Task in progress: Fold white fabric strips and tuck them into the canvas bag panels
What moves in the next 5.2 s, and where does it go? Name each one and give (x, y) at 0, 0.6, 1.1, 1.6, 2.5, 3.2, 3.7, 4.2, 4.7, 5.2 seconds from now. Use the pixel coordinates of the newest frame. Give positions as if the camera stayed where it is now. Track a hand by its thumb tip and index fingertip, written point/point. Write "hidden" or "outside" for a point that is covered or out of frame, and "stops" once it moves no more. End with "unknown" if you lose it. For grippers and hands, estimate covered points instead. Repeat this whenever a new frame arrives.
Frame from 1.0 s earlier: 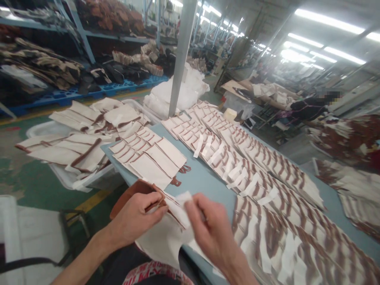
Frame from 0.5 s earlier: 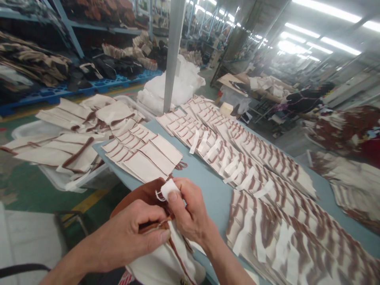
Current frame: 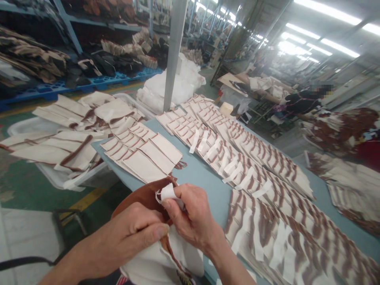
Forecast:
cream canvas bag panel with brown lining: (160, 239) (165, 222) (154, 208) (170, 210) (170, 209) (158, 214) (155, 214) (151, 210) (149, 210) (148, 209)
white fabric strip: (169, 193) (175, 189) (163, 187) (188, 178) (197, 165) (168, 198) (165, 200) (164, 202) (167, 204) (165, 210)
right hand: (166, 199)/(170, 210) (173, 194)/(173, 203) (164, 191)/(169, 201) (184, 184)/(186, 195) (197, 161)/(194, 169) (166, 196)/(174, 211) (164, 198)/(173, 217) (162, 197)/(170, 213) (162, 198)/(170, 213) (159, 200)/(171, 215)

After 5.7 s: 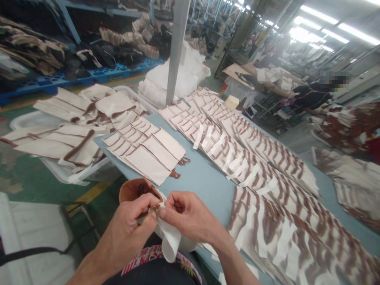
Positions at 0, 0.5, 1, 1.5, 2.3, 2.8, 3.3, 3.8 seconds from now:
cream canvas bag panel with brown lining: (151, 214) (153, 222) (147, 216) (155, 211) (159, 227) (150, 229) (146, 227) (152, 219)
white fabric strip: (170, 237) (167, 242) (169, 238) (167, 250) (161, 268) (151, 281) (148, 280) (153, 271)
left hand: (156, 211)/(161, 222) (160, 211)/(158, 226) (158, 209)/(163, 223) (147, 217)/(154, 229) (143, 228)/(157, 238) (142, 235)/(139, 257) (139, 248)/(126, 249) (163, 239)/(136, 237)
right hand: (152, 212)/(171, 218) (161, 216)/(167, 221) (169, 204)/(170, 190) (163, 224)/(175, 221) (163, 236)/(164, 234) (169, 255)/(163, 257) (163, 247)/(159, 252) (162, 236)/(165, 248)

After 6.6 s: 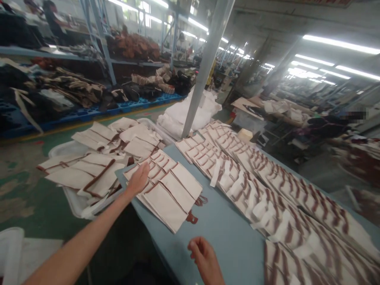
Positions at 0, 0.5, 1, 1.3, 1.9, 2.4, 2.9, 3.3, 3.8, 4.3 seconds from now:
cream canvas bag panel with brown lining: (166, 207) (166, 209) (200, 200) (231, 227) outside outside outside outside outside outside
right hand: (191, 237)/(190, 248) (170, 197)/(170, 197) (215, 191)/(212, 198) (246, 211)/(239, 220) (233, 236)/(228, 244) (224, 243)/(204, 241) outside outside outside outside

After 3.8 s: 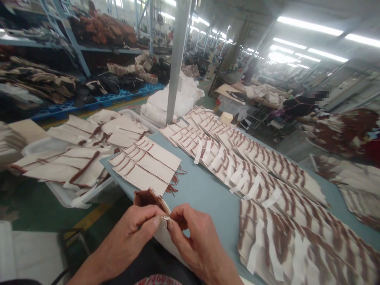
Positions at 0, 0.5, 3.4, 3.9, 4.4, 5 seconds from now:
cream canvas bag panel with brown lining: (163, 230) (170, 243) (167, 210) (162, 238) (164, 260) (162, 268)
white fabric strip: hidden hidden (178, 172) (177, 234) (176, 242) (175, 259)
left hand: (162, 218)/(164, 237) (166, 227)/(161, 242) (182, 194)/(183, 203) (168, 215)/(173, 226) (184, 249)/(181, 270) (185, 264)/outside
right hand: (167, 223)/(168, 229) (167, 225)/(173, 234) (181, 170)/(177, 178) unknown

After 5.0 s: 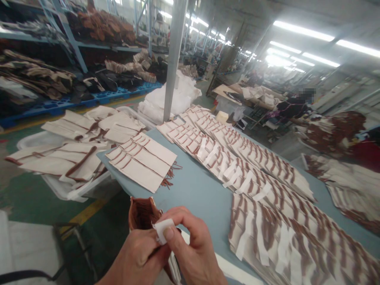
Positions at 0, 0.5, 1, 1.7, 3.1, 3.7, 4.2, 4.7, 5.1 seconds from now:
cream canvas bag panel with brown lining: (153, 241) (154, 250) (150, 248) (145, 245) (148, 228) (145, 215) (143, 216) (145, 219) (147, 219)
white fabric strip: (164, 231) (174, 225) (171, 222) (164, 242) (167, 228) (166, 223) (164, 216) (155, 224) (155, 234)
left hand: (174, 237)/(169, 260) (167, 236)/(165, 250) unknown
right hand: (165, 228)/(158, 236) (177, 211)/(170, 224) (173, 209)/(168, 220) (164, 229)/(158, 242) (163, 221)/(163, 219) (160, 216)/(158, 217) (158, 211)/(156, 211) (157, 215)/(155, 212) (161, 210)/(153, 211)

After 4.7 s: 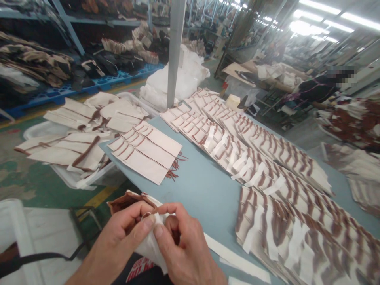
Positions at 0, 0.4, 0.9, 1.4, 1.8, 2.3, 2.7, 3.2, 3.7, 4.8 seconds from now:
cream canvas bag panel with brown lining: (144, 228) (144, 234) (142, 231) (147, 227) (155, 225) (154, 226) (153, 227) (154, 233) (154, 248) (147, 260)
white fabric strip: (156, 234) (154, 256) (153, 257) (153, 249) (160, 247) (163, 255) (163, 255) (168, 262) (174, 284) outside
left hand: (153, 217)/(152, 230) (148, 233)/(141, 247) (146, 236)/(135, 255) (148, 223)/(137, 242) (153, 216)/(151, 229) (156, 225)/(152, 245) (153, 228)/(158, 232) (146, 239)/(167, 235) unknown
right hand: (158, 223)/(157, 218) (159, 232)/(149, 231) (153, 235)/(153, 236) (161, 213)/(160, 222) (164, 209)/(162, 212) (168, 233)/(167, 228) (170, 231)/(169, 233) (167, 236)/(165, 235) (178, 249)/(174, 254) outside

